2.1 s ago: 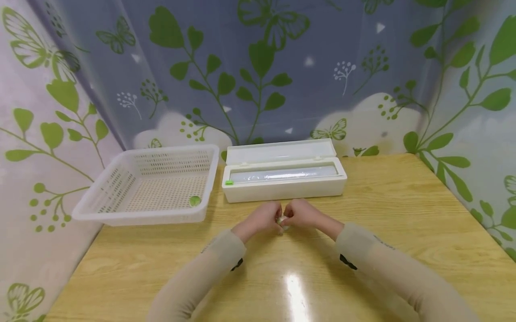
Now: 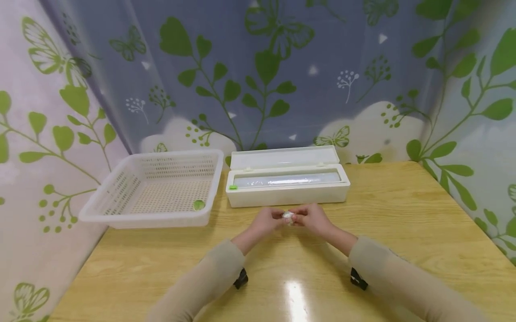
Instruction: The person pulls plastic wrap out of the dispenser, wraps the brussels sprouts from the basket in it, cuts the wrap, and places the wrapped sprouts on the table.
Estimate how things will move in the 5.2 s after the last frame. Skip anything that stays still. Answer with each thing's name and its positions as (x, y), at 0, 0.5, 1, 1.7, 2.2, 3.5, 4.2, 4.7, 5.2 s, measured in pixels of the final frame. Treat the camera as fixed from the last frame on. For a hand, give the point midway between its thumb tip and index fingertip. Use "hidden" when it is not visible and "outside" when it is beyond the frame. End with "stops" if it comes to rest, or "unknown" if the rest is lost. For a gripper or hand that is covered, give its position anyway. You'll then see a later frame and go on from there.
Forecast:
wrapped brussels sprout: (288, 216) (285, 206) (287, 200) (281, 199) (279, 202) (357, 196) (366, 204) stops
left hand: (289, 215) (287, 204) (285, 195) (281, 197) (280, 200) (247, 204) (250, 206) stops
right hand: (289, 213) (288, 203) (288, 194) (282, 197) (277, 202) (351, 194) (360, 202) stops

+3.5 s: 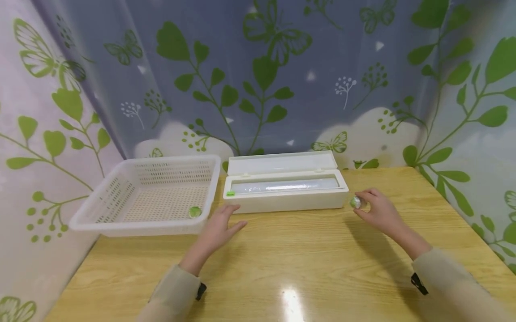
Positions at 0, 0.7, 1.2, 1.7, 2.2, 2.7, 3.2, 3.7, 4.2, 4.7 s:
wrapped brussels sprout: (356, 202) (365, 210) stops
left hand: (245, 211) (248, 213) (250, 215) (250, 215) (251, 211) (254, 191) (256, 193) (252, 186) (245, 182) (242, 182)
right hand: (350, 200) (358, 208) (358, 207) (359, 204) (355, 201) (328, 189) (318, 178) (318, 178) (322, 173) (321, 174)

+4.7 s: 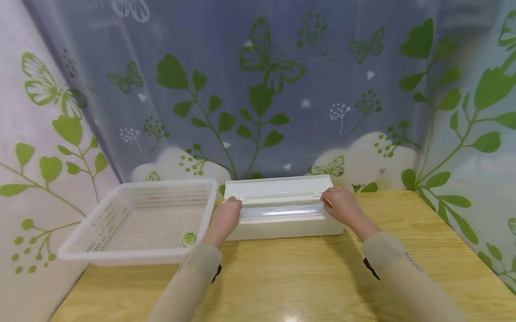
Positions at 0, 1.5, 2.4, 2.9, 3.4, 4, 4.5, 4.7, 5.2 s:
sheet of clear plastic wrap: (281, 205) (281, 196) (281, 181) (282, 172) (283, 164) (284, 184) (290, 202) (292, 224) (291, 248)
left hand: (239, 207) (235, 190) (229, 167) (229, 153) (229, 144) (227, 171) (240, 219) (244, 242) (254, 280)
right hand: (319, 199) (317, 187) (323, 163) (328, 150) (334, 139) (342, 163) (352, 198) (356, 224) (348, 261)

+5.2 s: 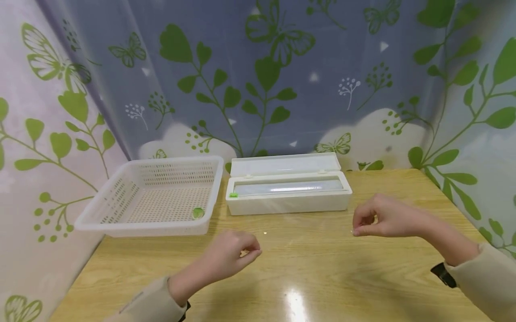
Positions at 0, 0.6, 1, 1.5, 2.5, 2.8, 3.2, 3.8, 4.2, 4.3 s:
sheet of clear plastic wrap: (297, 220) (292, 233) (292, 236) (293, 240) stops
left hand: (261, 249) (244, 267) (238, 269) (239, 272) (242, 281) (245, 274) (248, 274) (245, 278) stops
right hand: (351, 232) (347, 260) (350, 273) (353, 275) (347, 284) (339, 280) stops

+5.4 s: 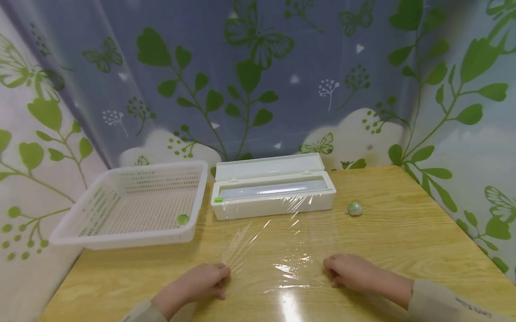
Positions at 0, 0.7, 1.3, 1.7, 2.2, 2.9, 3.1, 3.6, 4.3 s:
green brussels sprout: (182, 219) (182, 219) (182, 219) (182, 219) (182, 219) (182, 219) (183, 219) (182, 220) (186, 183)
left hand: (227, 284) (225, 282) (217, 235) (206, 210) (186, 202) (187, 215) (188, 216) (186, 217) (191, 185)

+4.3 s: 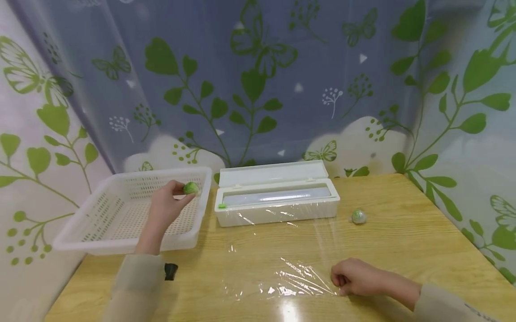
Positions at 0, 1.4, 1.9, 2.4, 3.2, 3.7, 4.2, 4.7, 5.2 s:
green brussels sprout: (191, 189) (281, 265) (283, 267) (284, 269) (282, 269) (282, 269) (281, 266) (280, 258) (280, 256)
sheet of clear plastic wrap: (281, 252) (284, 248) (285, 247) (285, 248) (283, 248) (282, 247) (282, 241) (280, 239) (281, 236)
left hand: (195, 191) (282, 266) (282, 266) (282, 268) (249, 299) (244, 282) (242, 262) (237, 255) (236, 256)
right hand: (336, 283) (337, 284) (337, 284) (336, 290) (333, 273) (331, 260) (334, 250) (330, 245) (333, 239)

